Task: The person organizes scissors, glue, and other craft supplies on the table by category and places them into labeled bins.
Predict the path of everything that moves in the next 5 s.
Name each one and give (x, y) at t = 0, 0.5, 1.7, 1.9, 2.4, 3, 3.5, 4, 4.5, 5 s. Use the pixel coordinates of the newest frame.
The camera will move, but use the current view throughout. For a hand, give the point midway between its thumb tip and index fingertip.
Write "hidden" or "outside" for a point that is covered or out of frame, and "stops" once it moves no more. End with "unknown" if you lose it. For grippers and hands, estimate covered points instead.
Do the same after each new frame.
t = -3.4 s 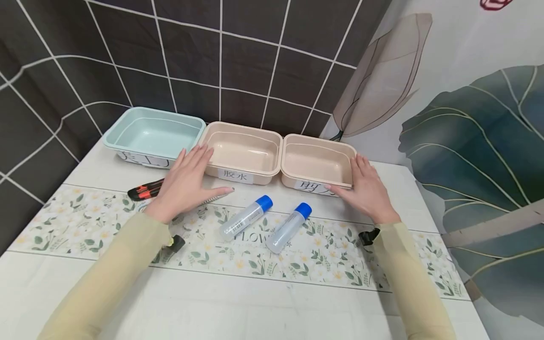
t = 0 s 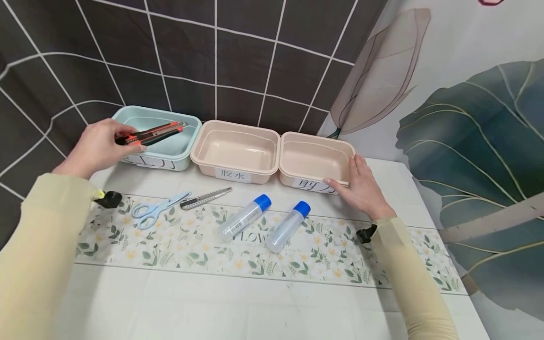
left hand: (140, 140) (150, 138) (165, 138) (169, 148) (179, 167) (196, 187) (203, 201) stops

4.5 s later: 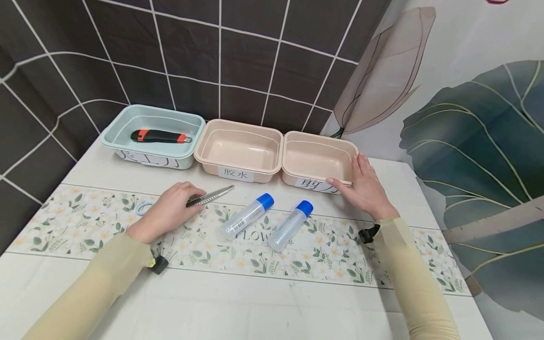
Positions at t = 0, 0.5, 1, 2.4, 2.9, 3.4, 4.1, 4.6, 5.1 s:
slim silver utility knife: (209, 195) (209, 195) (184, 183) (166, 139) (165, 137) (166, 145) stops
left hand: (205, 200) (205, 199) (180, 187) (159, 142) (157, 132) (159, 128) (186, 143) (211, 167) (226, 186)

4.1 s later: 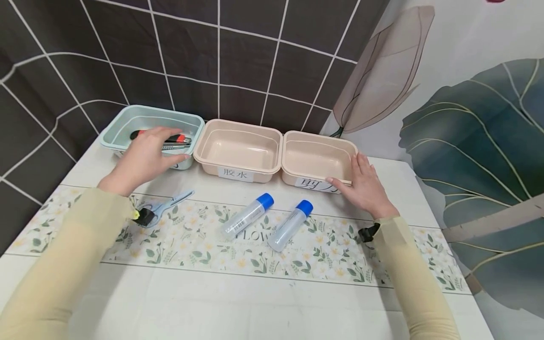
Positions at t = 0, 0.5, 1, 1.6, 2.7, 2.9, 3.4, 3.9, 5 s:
clear glue bottle with blue cap: (248, 215) (248, 215) (248, 215) (248, 215) (248, 214) (249, 212) (250, 211) (252, 210) (243, 157)
left hand: (186, 143) (211, 167) (226, 187) (239, 210) (247, 220) (246, 218) (247, 217) (247, 213) (238, 160)

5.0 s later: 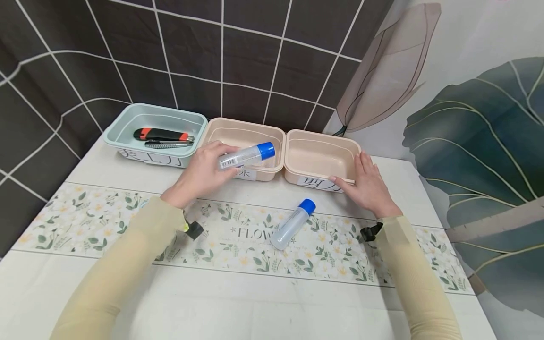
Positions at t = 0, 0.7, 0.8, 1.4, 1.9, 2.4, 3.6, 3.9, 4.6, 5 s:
left hand: (241, 159) (242, 146) (242, 148) (241, 144) (244, 140) (256, 150) (283, 206) (289, 222) (294, 233) (288, 228)

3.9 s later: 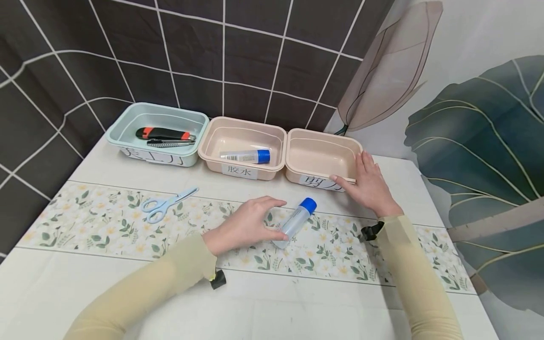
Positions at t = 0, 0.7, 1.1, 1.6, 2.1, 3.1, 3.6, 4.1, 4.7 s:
clear glue bottle with blue cap: (294, 223) (294, 223) (294, 219) (289, 212) (289, 210) (280, 179) (236, 136) (240, 138) (241, 149)
left hand: (290, 220) (295, 232) (289, 227) (278, 213) (280, 210) (269, 178) (225, 136) (232, 134) (233, 139)

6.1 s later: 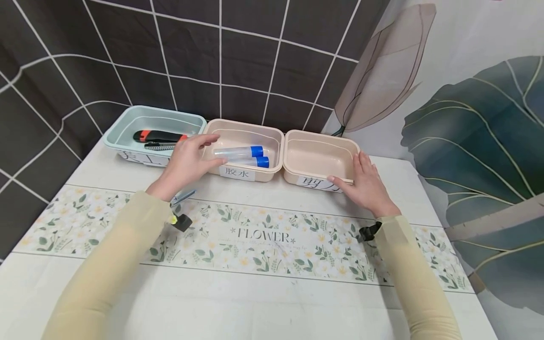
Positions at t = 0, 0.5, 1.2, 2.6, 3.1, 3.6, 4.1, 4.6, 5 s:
light blue scissors: (166, 207) (166, 207) hidden (165, 207) (166, 206) (170, 205) (185, 198) (209, 198) (220, 191)
left hand: (224, 147) (209, 159) (188, 183) (160, 212) (161, 214) (166, 211) (180, 206) (202, 204) (213, 196)

